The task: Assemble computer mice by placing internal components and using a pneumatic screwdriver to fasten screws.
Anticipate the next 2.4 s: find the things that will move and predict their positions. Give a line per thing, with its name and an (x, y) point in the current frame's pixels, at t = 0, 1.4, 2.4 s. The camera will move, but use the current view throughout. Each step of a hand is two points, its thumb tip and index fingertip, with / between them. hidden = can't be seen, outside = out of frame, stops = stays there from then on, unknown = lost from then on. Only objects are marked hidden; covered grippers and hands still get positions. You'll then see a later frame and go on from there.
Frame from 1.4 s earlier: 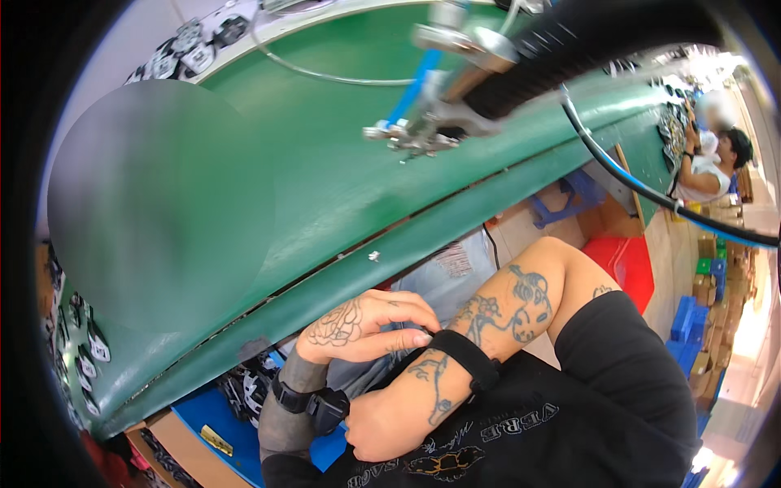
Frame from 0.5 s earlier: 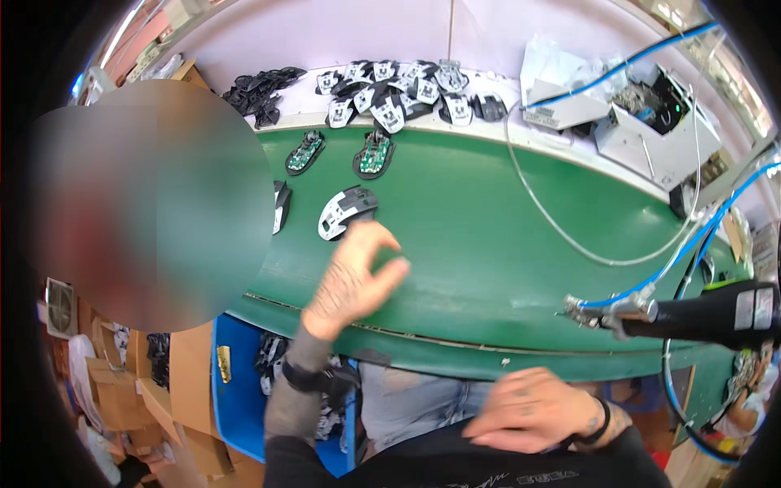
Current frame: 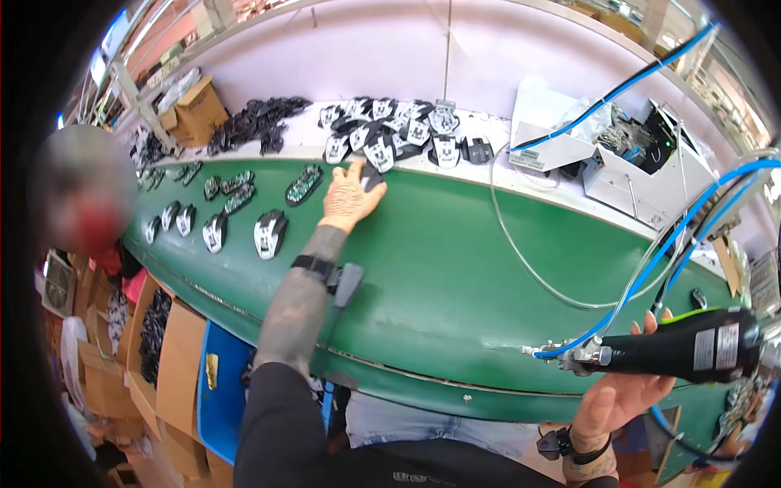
black pneumatic screwdriver: (659, 350) (652, 295) (610, 273)
black and white mouse shell: (364, 177) (389, 243) (389, 243)
black and white mouse shell: (270, 232) (304, 188) (337, 194)
left hand: (383, 189)/(358, 162) (316, 199)/(297, 175) (253, 209)/(222, 205)
right hand: (607, 394)/(679, 346) (657, 290)/(687, 251) (680, 250)/(696, 212)

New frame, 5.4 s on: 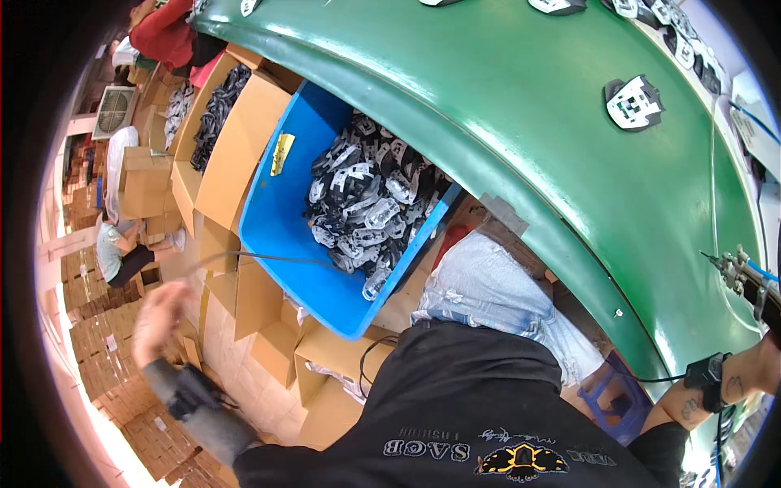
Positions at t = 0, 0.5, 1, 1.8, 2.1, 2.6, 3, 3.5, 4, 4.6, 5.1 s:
black and white mouse shell: (633, 102) (633, 102) (662, 110) (695, 183) (705, 185) (713, 188) (702, 166) (721, 198) (736, 206) (742, 149) (760, 135)
mouse base with circuit board: hidden hidden hidden (688, 183) (692, 186) (692, 189) (675, 158) (685, 195) (692, 205) (683, 143) (687, 137)
left hand: (183, 278)/(190, 292) (275, 57)/(263, 49) (668, 144)/(663, 99) (702, 148)/(709, 152) (706, 158)/(712, 157) (707, 163)/(710, 156) (694, 131)/(691, 132) (703, 167)/(707, 171) (713, 180)/(712, 174) (685, 97)/(695, 106) (693, 98)/(700, 99)

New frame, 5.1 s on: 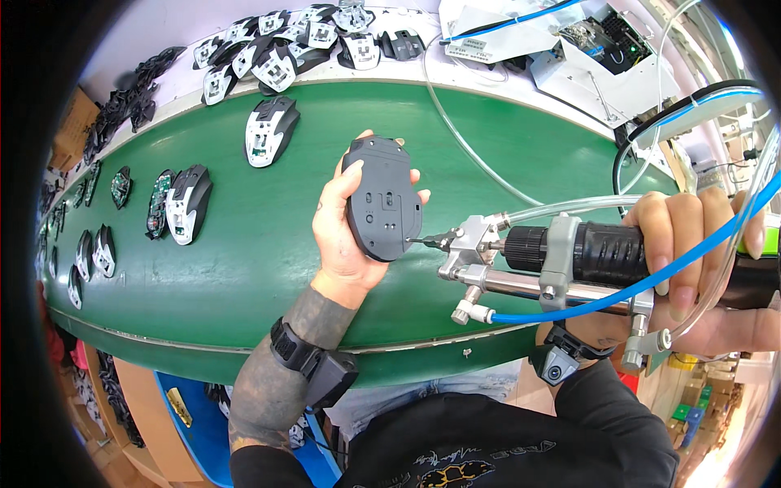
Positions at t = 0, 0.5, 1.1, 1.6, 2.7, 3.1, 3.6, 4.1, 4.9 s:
black pneumatic screwdriver: (608, 256) (637, 277) (599, 297) (682, 267) (666, 239) (683, 248) (672, 239) (688, 304) (644, 340)
black and white mouse shell: (382, 199) (385, 203) (402, 222) (532, 235) stops
black and white mouse shell: (270, 131) (270, 131) (270, 131) (287, 120) (430, 243) (390, 216) (403, 237) (356, 209) (344, 216)
mouse base with circuit board: (382, 199) (385, 203) (402, 222) hidden hidden hidden hidden hidden hidden
mouse base with circuit board: hidden hidden hidden hidden (418, 247) (383, 219) (394, 238) (363, 209) (365, 213)
left hand: (356, 166)/(377, 135) (364, 170)/(376, 150) (387, 186)/(399, 161) (316, 135)/(291, 98) (409, 226)/(430, 174) (369, 193)/(387, 155) (367, 218)/(406, 158) (350, 180)/(362, 151) (349, 183)/(365, 148)
right hand: (766, 360)/(757, 248) (771, 310)/(770, 288) unknown

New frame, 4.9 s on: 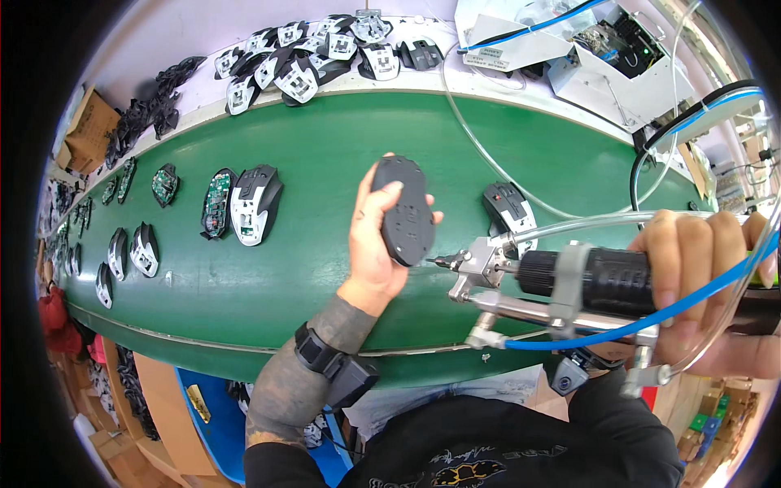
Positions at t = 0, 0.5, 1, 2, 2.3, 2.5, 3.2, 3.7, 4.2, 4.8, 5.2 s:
black pneumatic screwdriver: (610, 283) (606, 280) (591, 298) (715, 275) (736, 277) (753, 267) (751, 271) (748, 260) (735, 262) (698, 234) (693, 242)
black and white mouse shell: (404, 210) (404, 214) (393, 222) (428, 214) (430, 239) (440, 244) (407, 255) (437, 228) (482, 183) stops
black and white mouse shell: (255, 204) (255, 204) (255, 204) (255, 204) (255, 204) (255, 204) (255, 204) (255, 204) (357, 191) (412, 233) (419, 247)
left hand: (394, 186)/(401, 157) (383, 193)/(399, 155) (377, 198)/(395, 159) (432, 233)/(424, 188) (414, 264)/(426, 203) (411, 266)/(419, 197) (447, 242)/(425, 237) (454, 133)/(420, 130) (368, 192)/(354, 153) (389, 199)/(424, 160) (402, 208)/(436, 168)

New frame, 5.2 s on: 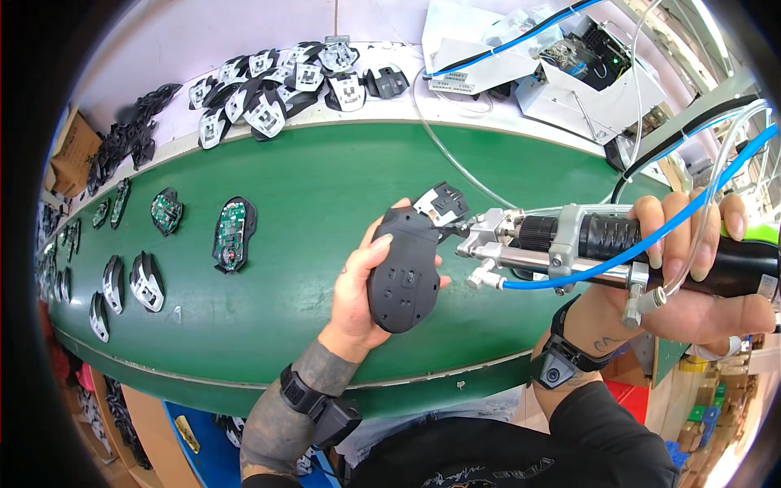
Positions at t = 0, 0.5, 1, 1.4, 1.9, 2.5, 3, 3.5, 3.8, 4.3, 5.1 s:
black pneumatic screwdriver: (613, 244) (625, 250) (618, 250) (612, 283) (582, 284) (600, 289) (576, 303) (605, 294) (636, 283) (676, 270) (656, 264)
black and white mouse shell: (404, 270) (407, 266) (421, 279) (353, 240) (350, 246) (351, 246) (373, 256) (358, 242) (344, 263) (398, 277) (398, 277)
black and white mouse shell: (146, 282) (146, 282) (146, 282) (146, 282) (146, 282) (146, 282) (146, 282) (146, 282) (146, 282) (146, 282) (239, 264)
mouse base with circuit board: (404, 270) (402, 264) (416, 277) (358, 234) (362, 237) (357, 240) (384, 250) hidden hidden hidden hidden
mouse base with circuit board: (233, 233) (233, 233) (233, 233) (233, 233) (233, 233) (233, 233) (233, 233) (233, 233) (233, 233) (224, 279) hidden
left hand: (384, 239)/(407, 202) (387, 230)/(404, 205) (405, 244)/(429, 216) (332, 203)/(349, 180) (334, 208)/(351, 177) (334, 210)/(343, 188) (360, 219)/(374, 193) (407, 249)/(393, 207) (387, 240)/(359, 201) (208, 256)/(216, 240) (258, 254)/(223, 232)
right hand: (765, 342)/(741, 209) (743, 346)/(744, 236) (765, 347)/(751, 217) (762, 374)/(751, 257) (757, 373)/(736, 258) (774, 332)/(749, 258) (753, 391)/(740, 269) unknown

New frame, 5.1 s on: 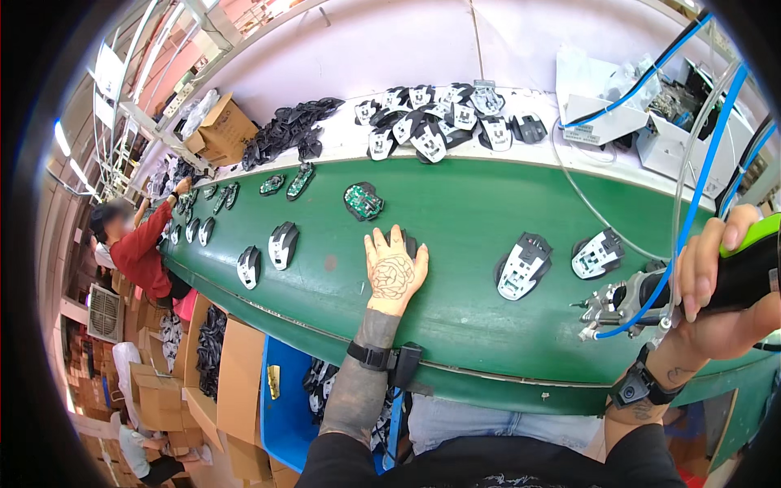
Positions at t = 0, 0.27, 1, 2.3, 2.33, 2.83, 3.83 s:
black pneumatic screwdriver: (696, 283) (702, 285) (701, 287) (694, 289) (694, 287) (678, 271) (674, 281)
black and white mouse shell: (403, 253) (415, 260) (410, 257) (469, 264) (479, 264) (518, 279) (530, 297)
mouse base with circuit board: hidden hidden hidden hidden hidden (511, 271) (530, 287)
mouse base with circuit board: (362, 201) (362, 201) (335, 222) hidden hidden hidden hidden
left hand: (421, 249)/(394, 226) (419, 235)/(401, 221) (341, 216)/(324, 228) (482, 262)/(464, 230) (493, 260)/(476, 226) (511, 246)/(523, 225) (531, 265)/(547, 243)

